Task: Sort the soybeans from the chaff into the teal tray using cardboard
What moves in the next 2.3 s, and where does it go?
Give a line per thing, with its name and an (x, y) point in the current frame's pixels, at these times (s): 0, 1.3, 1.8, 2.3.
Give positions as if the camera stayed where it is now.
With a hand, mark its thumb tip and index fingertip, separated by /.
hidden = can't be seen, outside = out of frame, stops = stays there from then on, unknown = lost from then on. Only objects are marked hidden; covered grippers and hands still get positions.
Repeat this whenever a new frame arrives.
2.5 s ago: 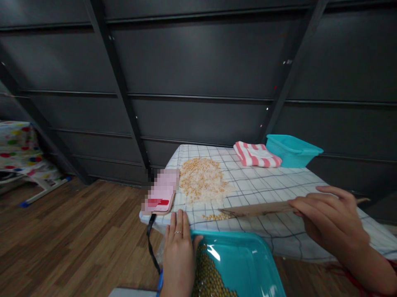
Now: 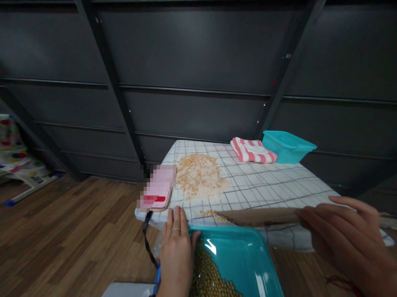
brown cardboard strip: (285, 216) hidden hidden (284, 203)

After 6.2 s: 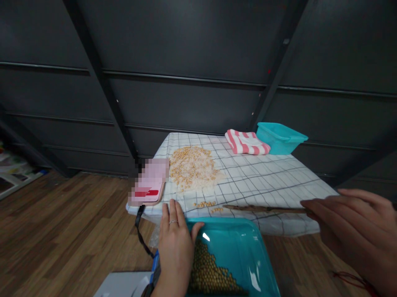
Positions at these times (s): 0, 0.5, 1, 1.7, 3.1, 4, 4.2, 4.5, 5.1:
brown cardboard strip: hidden hidden (291, 203) hidden (289, 203) (274, 203) (271, 207) (272, 205) (275, 203)

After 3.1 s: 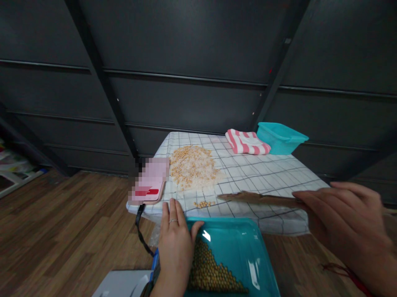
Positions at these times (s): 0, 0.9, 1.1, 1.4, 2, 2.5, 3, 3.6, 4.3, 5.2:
brown cardboard strip: (287, 201) (272, 201) (269, 205) (270, 202) (273, 201) (269, 199) (250, 198) (237, 200) (247, 203) (280, 192)
right hand: (305, 201)/(290, 197) (288, 200)/(276, 199) (285, 204)/(273, 203) (289, 201)/(275, 201) (291, 198)/(277, 197) (289, 196)/(273, 196) (265, 198)/(254, 196) (256, 198)/(243, 200) (272, 199)/(256, 205) (297, 185)/(286, 186)

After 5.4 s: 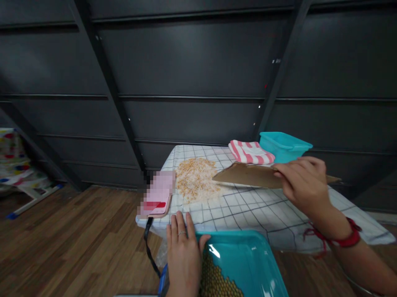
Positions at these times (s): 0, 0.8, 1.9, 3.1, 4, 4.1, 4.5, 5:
brown cardboard strip: (267, 177) (244, 157) (253, 152) (255, 161) (255, 167) (254, 167) (253, 170) (258, 178)
left hand: (204, 230)/(187, 214) (208, 233)/(195, 214) (207, 232)/(196, 213) (213, 233)/(196, 215) (211, 232)/(195, 215) (210, 232)/(195, 214) stops
right hand: (276, 169)/(270, 169) (250, 153)/(244, 148) (259, 148)/(250, 146) (259, 150)/(254, 151) (263, 155)/(256, 157) (265, 155)/(257, 157) (262, 158)/(255, 161) (269, 169)/(261, 172)

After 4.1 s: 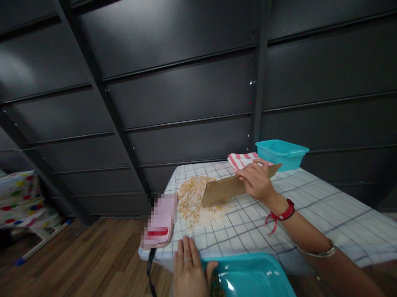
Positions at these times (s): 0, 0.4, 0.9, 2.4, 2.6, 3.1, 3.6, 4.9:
brown cardboard strip: (233, 186) (231, 189) (234, 197) (270, 220) (255, 224) (240, 217) (242, 224) (244, 233)
right hand: (239, 175)/(235, 177) (236, 178)/(232, 181) (241, 188)/(236, 191) (274, 210)/(272, 211) (260, 219)/(256, 216) (243, 209)/(242, 211) (247, 217)/(246, 220) (254, 226)/(250, 228)

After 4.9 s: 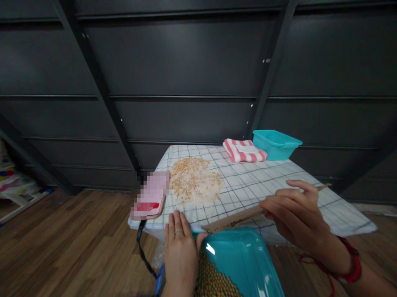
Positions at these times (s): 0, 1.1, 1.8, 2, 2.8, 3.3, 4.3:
brown cardboard strip: (254, 212) (263, 214) (261, 218) (260, 219) (270, 209) (277, 198) (271, 210)
right hand: (267, 206)/(262, 208) (276, 212)/(266, 210) (273, 213)/(265, 213) (271, 214)/(263, 213) (282, 202)/(276, 200) (282, 192)/(281, 192) (280, 202)/(275, 203)

